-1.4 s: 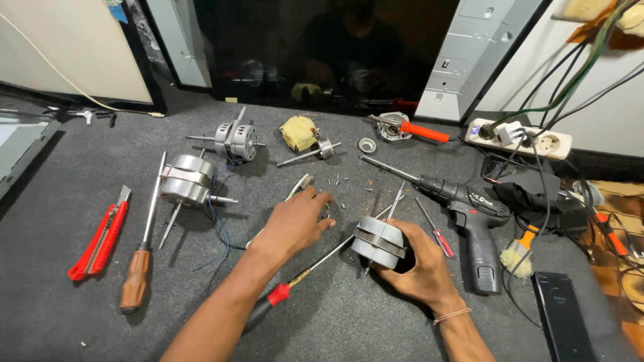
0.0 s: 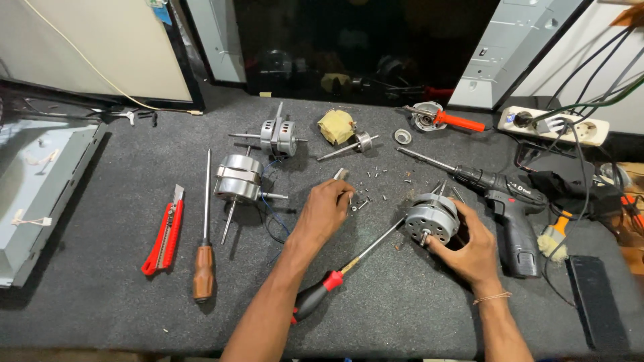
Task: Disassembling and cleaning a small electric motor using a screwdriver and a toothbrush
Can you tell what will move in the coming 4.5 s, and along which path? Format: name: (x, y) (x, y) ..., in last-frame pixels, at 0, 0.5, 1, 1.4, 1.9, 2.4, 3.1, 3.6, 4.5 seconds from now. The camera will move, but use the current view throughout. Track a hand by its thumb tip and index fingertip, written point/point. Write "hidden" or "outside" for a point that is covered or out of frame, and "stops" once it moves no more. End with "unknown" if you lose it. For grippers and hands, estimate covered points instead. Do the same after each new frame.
left hand: (349, 193)/(354, 192) (357, 202)/(358, 201) (371, 212)/(366, 200) stops
right hand: (426, 239)/(450, 202) (425, 247)/(462, 214) (429, 274)/(457, 250) (409, 287)/(436, 256) (399, 277)/(424, 243) (417, 272)/(427, 252) stops

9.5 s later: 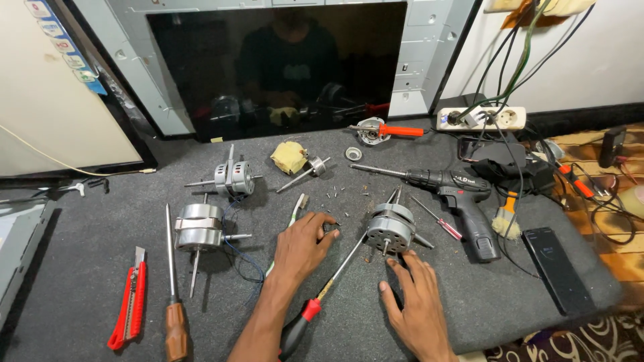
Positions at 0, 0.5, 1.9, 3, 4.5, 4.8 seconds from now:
left hand: (336, 234)/(334, 224) (332, 232)/(331, 232) (324, 226)/(327, 224) (329, 224)/(329, 224) (330, 227)/(328, 225) (327, 230)/(327, 229)
right hand: (384, 285)/(390, 262) (383, 285)/(390, 262) (393, 279)/(394, 258) (400, 259)/(412, 232) (410, 265)/(405, 262) (411, 262)/(406, 262)

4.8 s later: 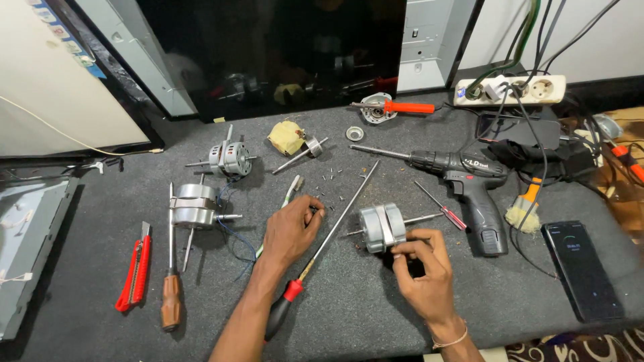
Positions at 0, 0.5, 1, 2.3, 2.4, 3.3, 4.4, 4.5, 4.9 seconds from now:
left hand: (318, 214)/(319, 212) (315, 216)/(319, 212) (314, 222)/(318, 215) (309, 223)/(311, 214) (307, 221)/(310, 213) (305, 208)/(299, 209) (309, 205)/(302, 206) (308, 209)/(304, 208) (306, 216)/(306, 211)
right hand: (400, 252)/(394, 252) (402, 251)/(398, 251) (404, 249)/(401, 250) (409, 247)/(407, 247) (409, 247)/(406, 246) (406, 248)/(403, 247) (402, 249)/(403, 246) (403, 248)/(406, 246) (391, 251)/(410, 217)

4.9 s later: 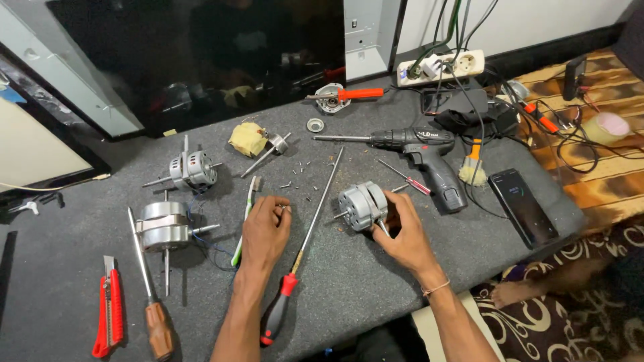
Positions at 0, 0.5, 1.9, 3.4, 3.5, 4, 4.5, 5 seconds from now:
silver electric motor with long shaft: (362, 206) (363, 205) (364, 204) (366, 207) (365, 207) (364, 207) (358, 219) (350, 229)
green and white toothbrush: (245, 221) (245, 221) (251, 227) (334, 248) (342, 258) (371, 281) (360, 280) (361, 298)
left hand: (286, 211)/(285, 206) (257, 235)/(248, 217) (258, 241)/(258, 234) (332, 274)/(326, 275) (347, 285)/(341, 284) (366, 309)/(361, 304) (359, 302)/(353, 302) (377, 313)/(366, 318)
right hand: (372, 226)/(383, 191) (371, 228)/(379, 195) (370, 226)/(379, 197) (374, 227)/(378, 201) (375, 226)/(378, 201) (380, 229)/(374, 201) (372, 237)/(371, 205) (372, 245)/(360, 220)

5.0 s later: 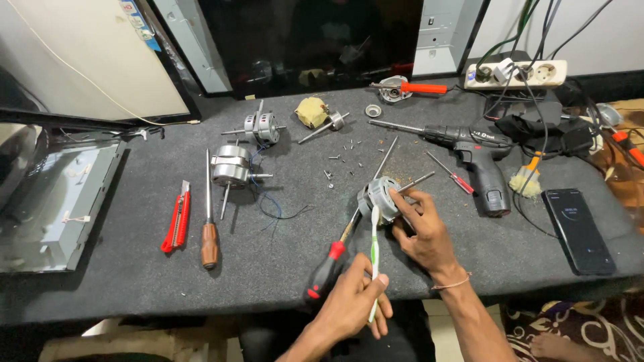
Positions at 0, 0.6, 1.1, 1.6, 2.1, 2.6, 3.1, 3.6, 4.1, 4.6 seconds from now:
silver electric motor with long shaft: (380, 201) (377, 202) (369, 212) (367, 217) (360, 221) (363, 220) (379, 202) (379, 195) stops
green and white toothbrush: (375, 256) (357, 245) (340, 247) (334, 234) (334, 241) (329, 235) (310, 215) (320, 207) (325, 211) (320, 214)
left hand: (388, 277)/(377, 280) (363, 264)/(355, 275) (343, 271)/(347, 291) (334, 253)/(340, 266) (329, 255)/(323, 257) (321, 254)/(324, 253) (306, 227)/(306, 225) (313, 215)/(314, 210) (313, 223)/(309, 210) (311, 234)/(306, 218)
right hand: (399, 223)/(392, 193) (396, 219)/(383, 204) (388, 228)/(370, 220) (387, 225)/(367, 222) (370, 232)/(359, 229) (378, 231)/(361, 228) (407, 215)/(388, 194) (404, 214)/(390, 188) (407, 211)/(397, 190) (424, 221)/(423, 200)

